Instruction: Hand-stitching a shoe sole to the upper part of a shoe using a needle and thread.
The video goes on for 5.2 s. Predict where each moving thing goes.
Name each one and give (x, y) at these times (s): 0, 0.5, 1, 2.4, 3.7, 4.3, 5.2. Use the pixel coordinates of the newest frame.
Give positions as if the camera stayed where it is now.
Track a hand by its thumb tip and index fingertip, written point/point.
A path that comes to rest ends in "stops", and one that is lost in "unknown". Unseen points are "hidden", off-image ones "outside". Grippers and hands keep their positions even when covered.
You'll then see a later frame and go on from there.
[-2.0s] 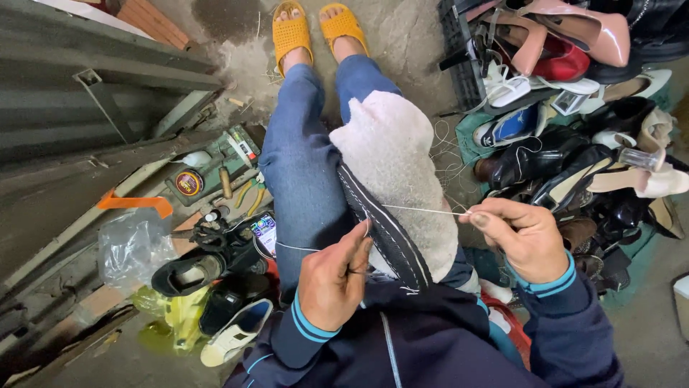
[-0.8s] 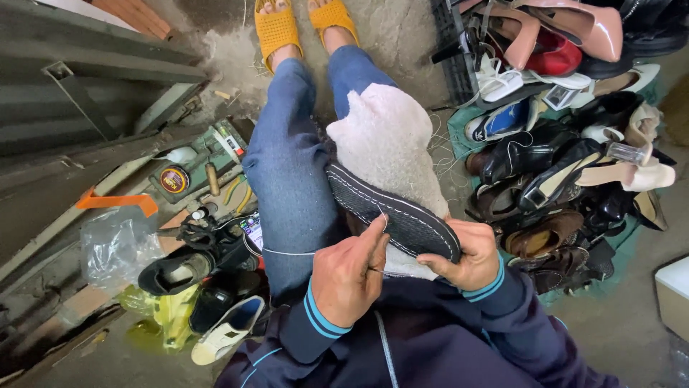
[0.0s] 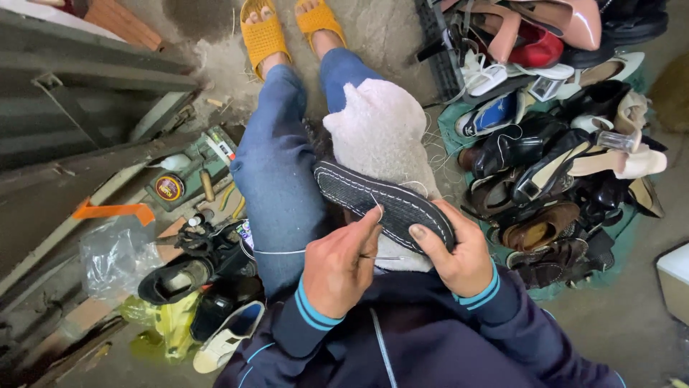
black shoe sole with white stitching: (385, 206) (396, 200) (399, 198) (346, 227) (343, 233) (344, 231) (362, 209)
white thread: (375, 200) (390, 180) (390, 180) (390, 180) (360, 225) (312, 228) (330, 208)
stitching awl needle: (382, 258) (367, 196) (389, 195) (326, 214) (304, 247) (324, 242) (332, 229)
left hand: (373, 231)/(374, 205) (347, 234)/(350, 201) (360, 228)/(376, 201) (319, 222)/(324, 210) (308, 258)/(275, 273) (322, 240)/(314, 219) (341, 212)/(343, 210)
right hand: (418, 227)/(420, 221) (444, 208)/(432, 201) (441, 212)/(433, 207) (381, 199)/(383, 181) (392, 230)/(373, 229) (337, 291)/(350, 223) (387, 236)/(380, 204)

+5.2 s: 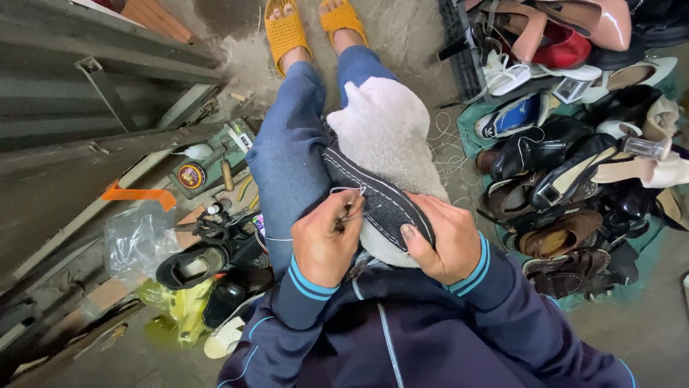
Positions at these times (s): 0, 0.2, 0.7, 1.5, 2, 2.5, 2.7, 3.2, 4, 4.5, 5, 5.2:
white thread: (350, 191) (358, 204) (358, 198) (356, 196) (358, 199) (254, 224) (297, 197) (316, 223) (415, 191) (313, 219) stops
stitching awl needle: (349, 218) (342, 227) (344, 215) (327, 229) (327, 231) (333, 244) (335, 248) (342, 261) (353, 266) (368, 262) (373, 256) (366, 254)
left hand: (359, 202)/(360, 200) (356, 229)/(360, 221) (355, 213)/(353, 205) (357, 215)/(357, 214) (357, 221)/(360, 224) (100, 271)/(126, 292) (173, 235)/(145, 229) (351, 240)/(355, 226) (356, 242)/(356, 213) (357, 242)/(364, 209) (365, 236)/(368, 211) (362, 235)/(366, 208)
right hand: (403, 228)/(397, 196) (405, 227)/(398, 196) (403, 224)/(397, 197) (408, 220)/(401, 195) (409, 219)/(400, 193) (413, 218)/(404, 194) (412, 219)/(404, 194) (391, 247)/(394, 206) (545, 172)/(546, 174) (386, 193)/(384, 174) (417, 266)/(413, 205) (392, 244)/(394, 192)

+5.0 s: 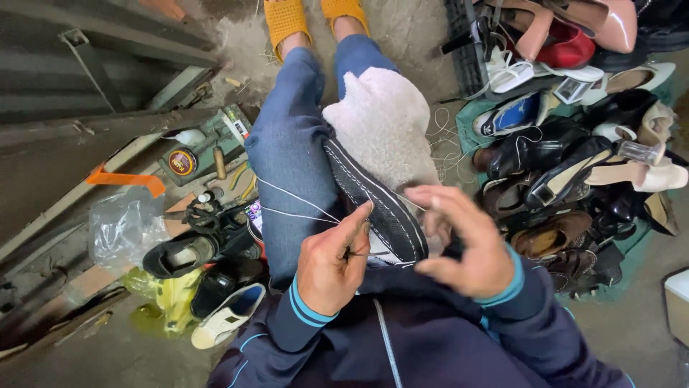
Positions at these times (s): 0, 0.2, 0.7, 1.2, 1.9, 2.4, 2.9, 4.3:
black shoe sole with white stitching: (378, 203) (378, 201) (384, 183) (390, 179) (389, 179) (369, 193) (356, 205) (363, 211)
white thread: (312, 209) (312, 208) (302, 195) (302, 195) (302, 195) (302, 195) (302, 195) (355, 196)
stitching awl needle: (371, 253) (365, 250) (368, 220) (378, 177) (377, 176) (356, 187) (338, 192) (306, 214)
left hand: (363, 233)/(368, 207) (360, 231)/(366, 204) (350, 205)/(359, 182) (358, 215)/(363, 183) (345, 212)/(363, 181) (325, 205)/(352, 184) (318, 206)/(332, 188) (321, 227)/(280, 223)
right hand: (418, 265)/(415, 202) (392, 241)/(395, 188) (442, 191)/(434, 210) (445, 183)/(447, 204) (424, 200)/(431, 198) (370, 236)/(388, 197) (412, 179)/(423, 154) (383, 202)/(369, 178)

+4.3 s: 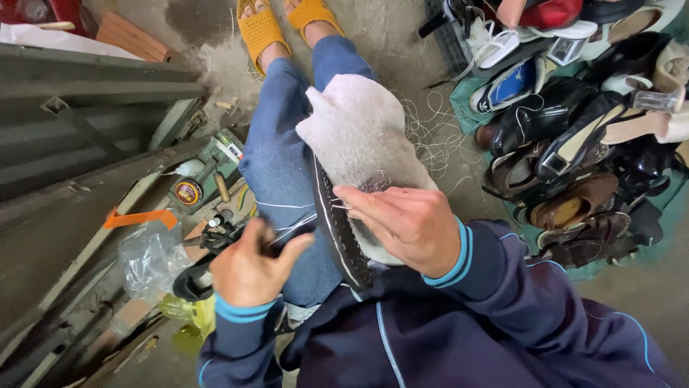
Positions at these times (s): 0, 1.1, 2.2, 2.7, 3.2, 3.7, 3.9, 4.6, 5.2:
black shoe sole with white stitching: (337, 224) (342, 215) (359, 201) (356, 199) (353, 199) (355, 203) (353, 201) (367, 187) (366, 180)
white thread: (339, 205) (296, 219) (268, 225) (292, 206) (297, 231) (404, 203) (293, 231) (298, 197) (298, 197)
stitching awl needle: (294, 230) (316, 235) (184, 293) (252, 250) (353, 261) (359, 259) (360, 256) (326, 184) (368, 177)
left hand: (310, 241)/(270, 243) (326, 237)/(324, 258) (173, 277)/(175, 290) (261, 225)/(229, 202) (346, 245)/(350, 215) (351, 245)/(348, 210) (351, 240)/(352, 208) (323, 220)/(315, 189) (341, 218)/(353, 188)
right hand: (357, 211)/(337, 191) (358, 255)/(353, 198) (386, 223)/(381, 197) (384, 225)/(380, 197) (389, 229)/(393, 202) (501, 182)/(496, 229) (373, 258)/(382, 188) (420, 183)/(414, 199) (423, 181)/(428, 198)

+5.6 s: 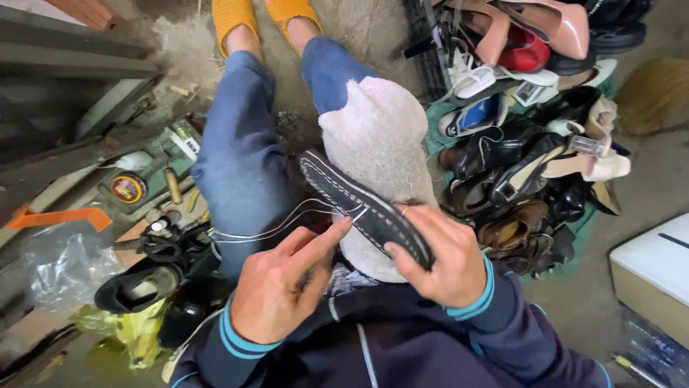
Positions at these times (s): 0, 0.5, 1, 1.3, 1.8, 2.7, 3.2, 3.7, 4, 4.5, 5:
black shoe sole with white stitching: (366, 211) (340, 231) (331, 243) (329, 241) (308, 246) (316, 252) (324, 248) (345, 222) (350, 219) (352, 217) (360, 212)
white thread: (293, 217) (293, 217) (293, 217) (299, 222) (309, 230) (288, 236) (290, 243) (327, 244) (335, 227) (341, 240) (254, 226)
stitching awl needle: (358, 214) (320, 230) (311, 236) (309, 230) (290, 223) (248, 243) (262, 265) (305, 270) (320, 241) (319, 293) (119, 300)
left hand: (318, 257)/(345, 220) (298, 249)/(316, 224) (308, 247)/(309, 229) (301, 241)/(305, 225) (288, 232)/(291, 216) (264, 243)/(242, 225) (285, 251)/(291, 255) (324, 262)/(306, 287) (323, 231)/(323, 226) (347, 284)/(337, 287) (126, 297)/(113, 293)
right hand: (391, 246)/(398, 211) (355, 292)/(367, 243) (357, 235)/(355, 228) (372, 274)/(355, 270) (321, 236)/(306, 216) (355, 248)/(335, 244) (311, 298)/(313, 232) (366, 257)/(363, 221) (379, 249)/(369, 215) (386, 242)/(377, 214) (401, 229)/(393, 208)

